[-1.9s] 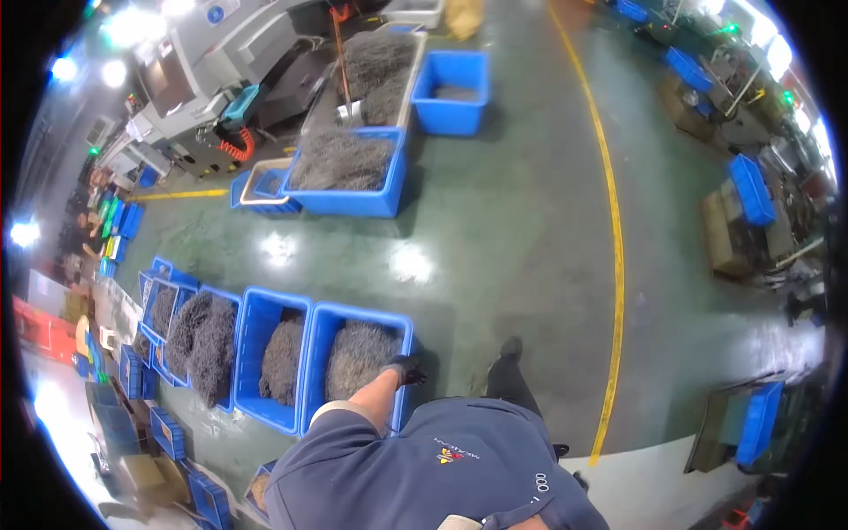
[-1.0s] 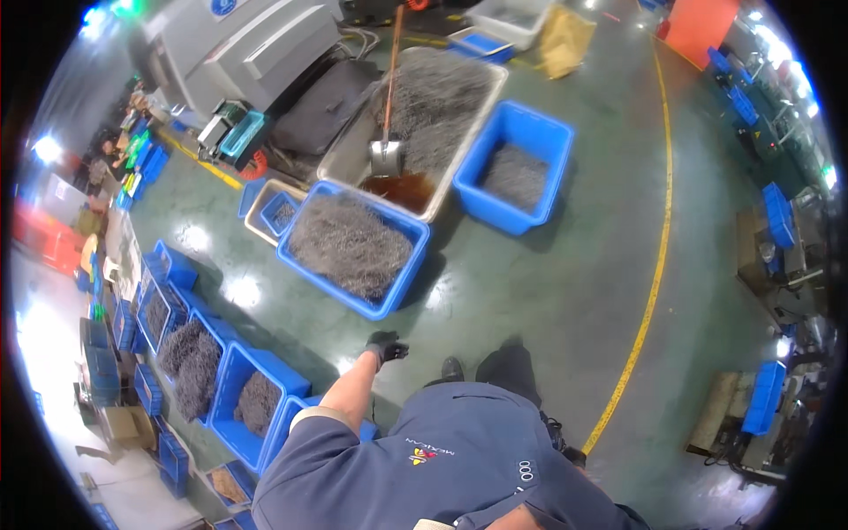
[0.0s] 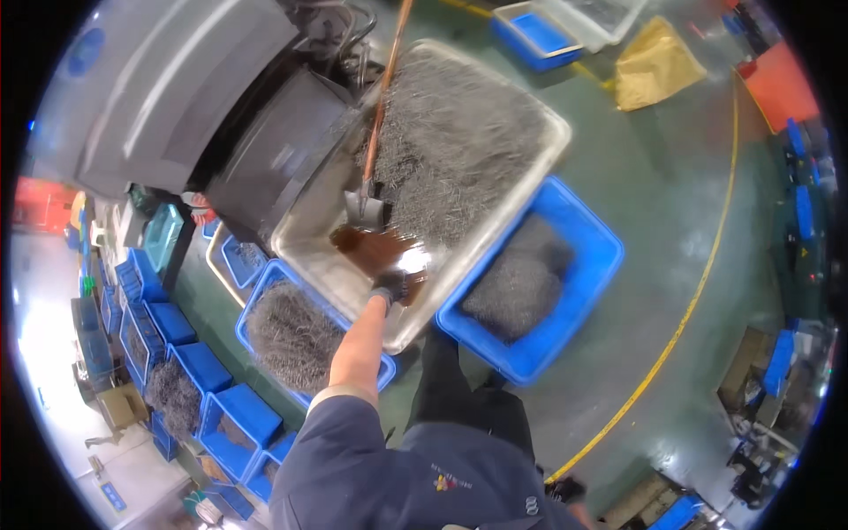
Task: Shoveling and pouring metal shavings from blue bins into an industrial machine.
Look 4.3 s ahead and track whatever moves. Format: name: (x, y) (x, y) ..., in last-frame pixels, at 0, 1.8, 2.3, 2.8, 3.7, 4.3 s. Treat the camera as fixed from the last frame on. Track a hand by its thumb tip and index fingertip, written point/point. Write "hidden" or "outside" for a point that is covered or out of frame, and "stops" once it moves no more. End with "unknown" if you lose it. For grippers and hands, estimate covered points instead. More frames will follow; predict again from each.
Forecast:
metal shovel with wooden handle: (375, 139) (414, 188) (482, 375) (435, 447) (280, 488) (284, 512)
left hand: (414, 271)/(405, 267) (398, 243)/(401, 235) (467, 394)/(463, 376) outside outside outside
right hand: (557, 480)/(563, 479) (597, 362)/(604, 344) (586, 370)/(591, 363) (458, 447)/(462, 447) (307, 486)/(310, 485) (306, 526)/(312, 527)

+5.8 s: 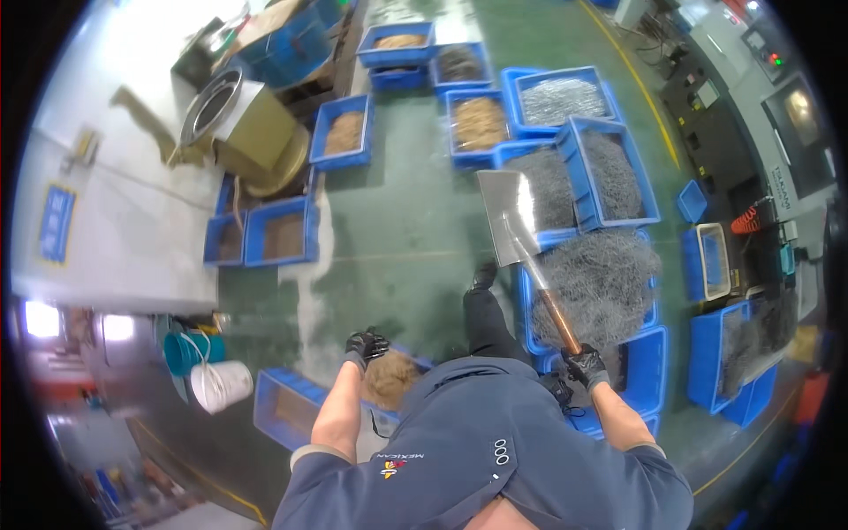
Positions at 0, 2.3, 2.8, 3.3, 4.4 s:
metal shovel with wooden handle: (550, 302) (507, 285) (500, 298) (501, 307) (486, 284)
left hand: (370, 326)/(385, 335) (596, 228)/(590, 235) (594, 216)/(584, 218) (598, 212)/(603, 222) (642, 195)/(645, 207)
right hand: (565, 354)/(572, 355) (468, 303)/(460, 318) (457, 310)/(455, 330) (432, 318)/(432, 323) (428, 321)/(422, 314)

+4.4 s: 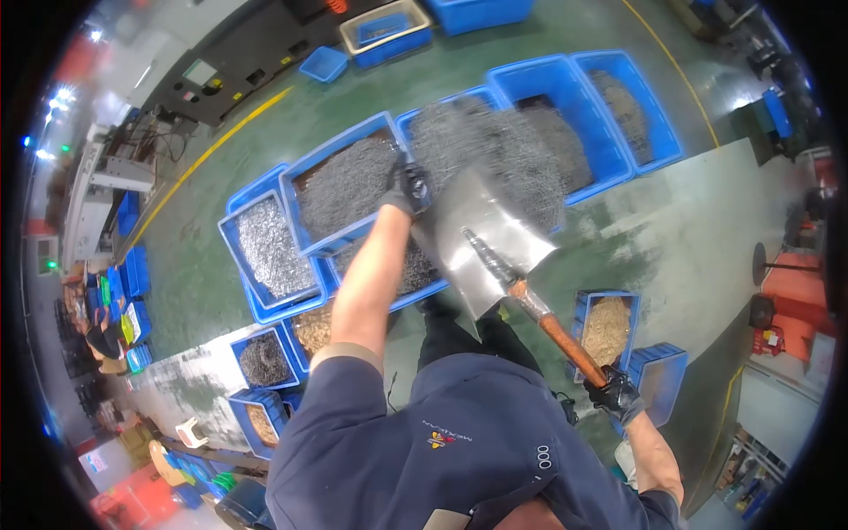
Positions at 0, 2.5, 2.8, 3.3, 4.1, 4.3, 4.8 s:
metal shovel with wooden handle: (550, 325) (564, 276) (551, 264) (515, 298) (533, 282) (534, 297) (537, 305)
left hand: (406, 159)/(424, 156) (442, 180)/(441, 158) (423, 173)/(419, 148) (441, 141)/(439, 130) (450, 165)/(457, 153) (510, 198)/(526, 173) (506, 220)/(510, 186)
right hand: (602, 374)/(595, 379) (592, 366)/(591, 359) (582, 362)/(583, 356) (554, 380)/(565, 375) (556, 379)/(565, 375) (559, 379)/(568, 376) (547, 391)/(556, 387)

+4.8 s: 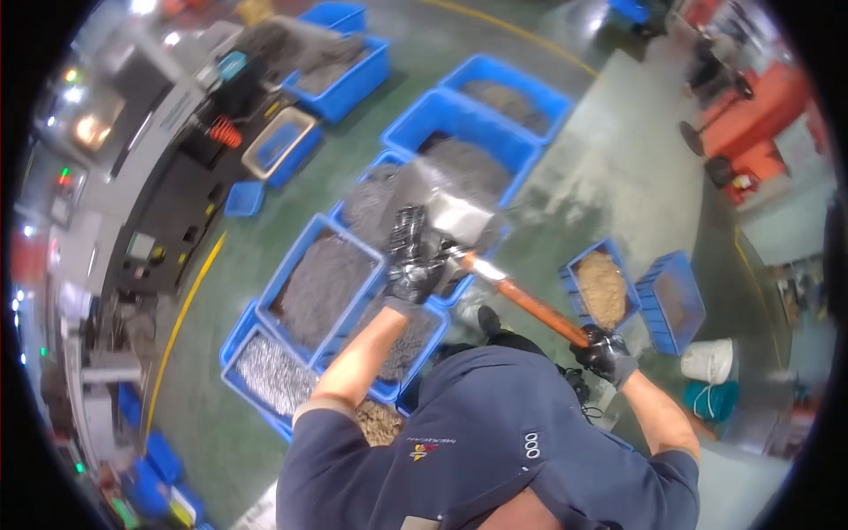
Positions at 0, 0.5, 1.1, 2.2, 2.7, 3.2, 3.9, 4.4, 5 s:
metal shovel with wooden handle: (517, 295) (510, 286) (498, 256) (505, 266) (479, 273) (470, 393) outside outside outside
left hand: (447, 246)/(433, 219) (401, 239)/(395, 220) (488, 268)/(476, 250) (320, 253)/(309, 246) (455, 337)/(453, 326) (483, 407)/(474, 409) (485, 528)/(475, 526) outside outside
right hand: (574, 351)/(579, 342) (576, 348)/(578, 342) (551, 304)/(558, 295) (566, 314)/(569, 305) (543, 242)/(542, 230) (465, 381)/(459, 380) outside unknown

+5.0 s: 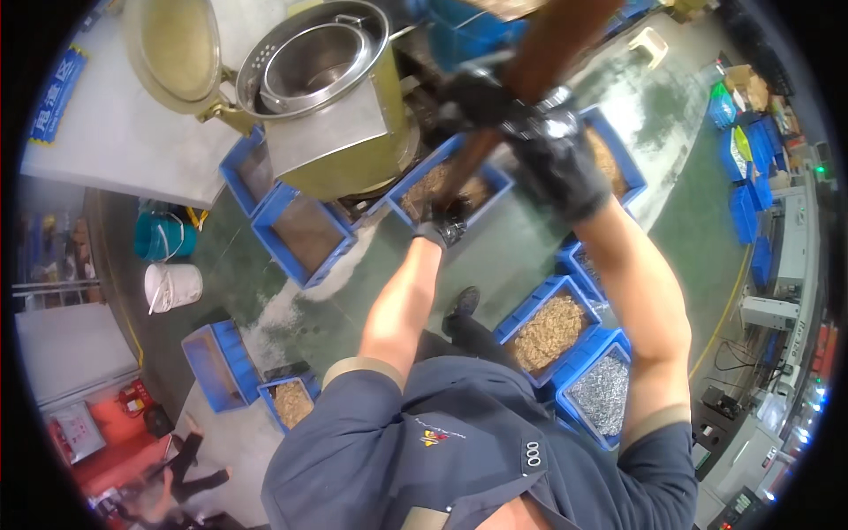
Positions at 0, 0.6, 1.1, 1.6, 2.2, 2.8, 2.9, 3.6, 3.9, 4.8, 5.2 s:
metal shovel with wooden handle: (470, 156) (288, 255) (294, 308) (311, 308) (366, 286) (419, 250) (418, 252) (415, 254) (409, 261) (386, 266) (356, 264)
scoop of brass shavings: hidden hidden hidden hidden (434, 182) (462, 150) (460, 155) (456, 162) (451, 167) (420, 160) (389, 153)
left hand: (427, 195)/(451, 191) (153, 309)/(165, 247) (220, 347)/(221, 329) (237, 362)/(241, 355) (295, 373)/(299, 370) (349, 337)/(338, 341) (351, 332)/(341, 337) (334, 340)/(328, 338) (332, 349)/(326, 348) (289, 385)/(283, 382) (240, 383)/(234, 379)
right hand: (481, 105)/(468, 77) (308, 253)/(314, 235) (305, 313)/(290, 296) (298, 338)/(286, 327) (371, 306)/(368, 290) (424, 240)/(419, 242) (424, 239)/(420, 239) (416, 241)/(414, 241) (414, 244)/(411, 242) (391, 247)/(388, 246) (371, 240)/(371, 239)

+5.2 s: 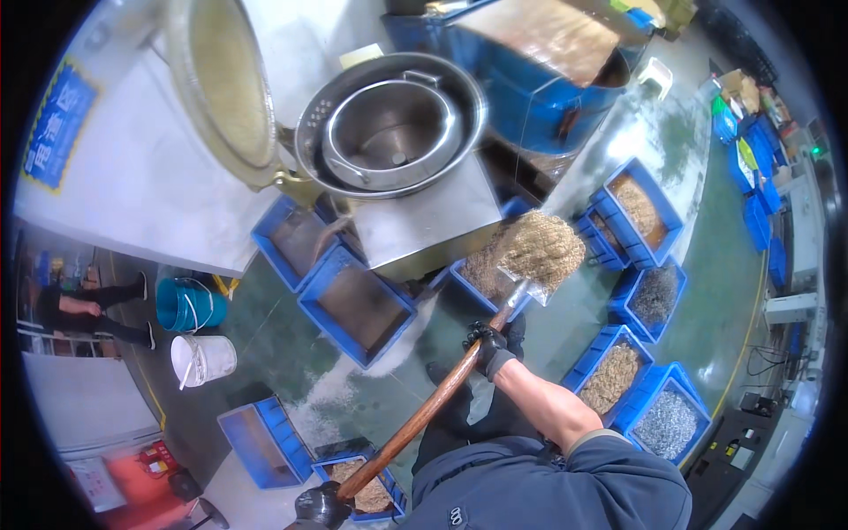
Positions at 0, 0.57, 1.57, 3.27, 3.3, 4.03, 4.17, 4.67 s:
metal shovel with wooden handle: (473, 355) (437, 378) (426, 357) (352, 300) (352, 305) (404, 333) (433, 354) (467, 339)
scoop of brass shavings: (542, 249) (548, 242) (559, 177) hidden hidden (391, 142) stops
left hand: (350, 495)/(339, 490) (306, 504)/(297, 499) (298, 502)/(289, 489) outside outside (364, 512)/(350, 501) (354, 501)/(345, 495) (340, 417)/(336, 410)
right hand: (476, 324)/(476, 324) (468, 320)/(463, 324) (471, 271)/(475, 278) (340, 231)/(342, 240) (340, 235)/(342, 243) (403, 283)/(386, 286) (452, 313)/(444, 310) (469, 321)/(460, 319)

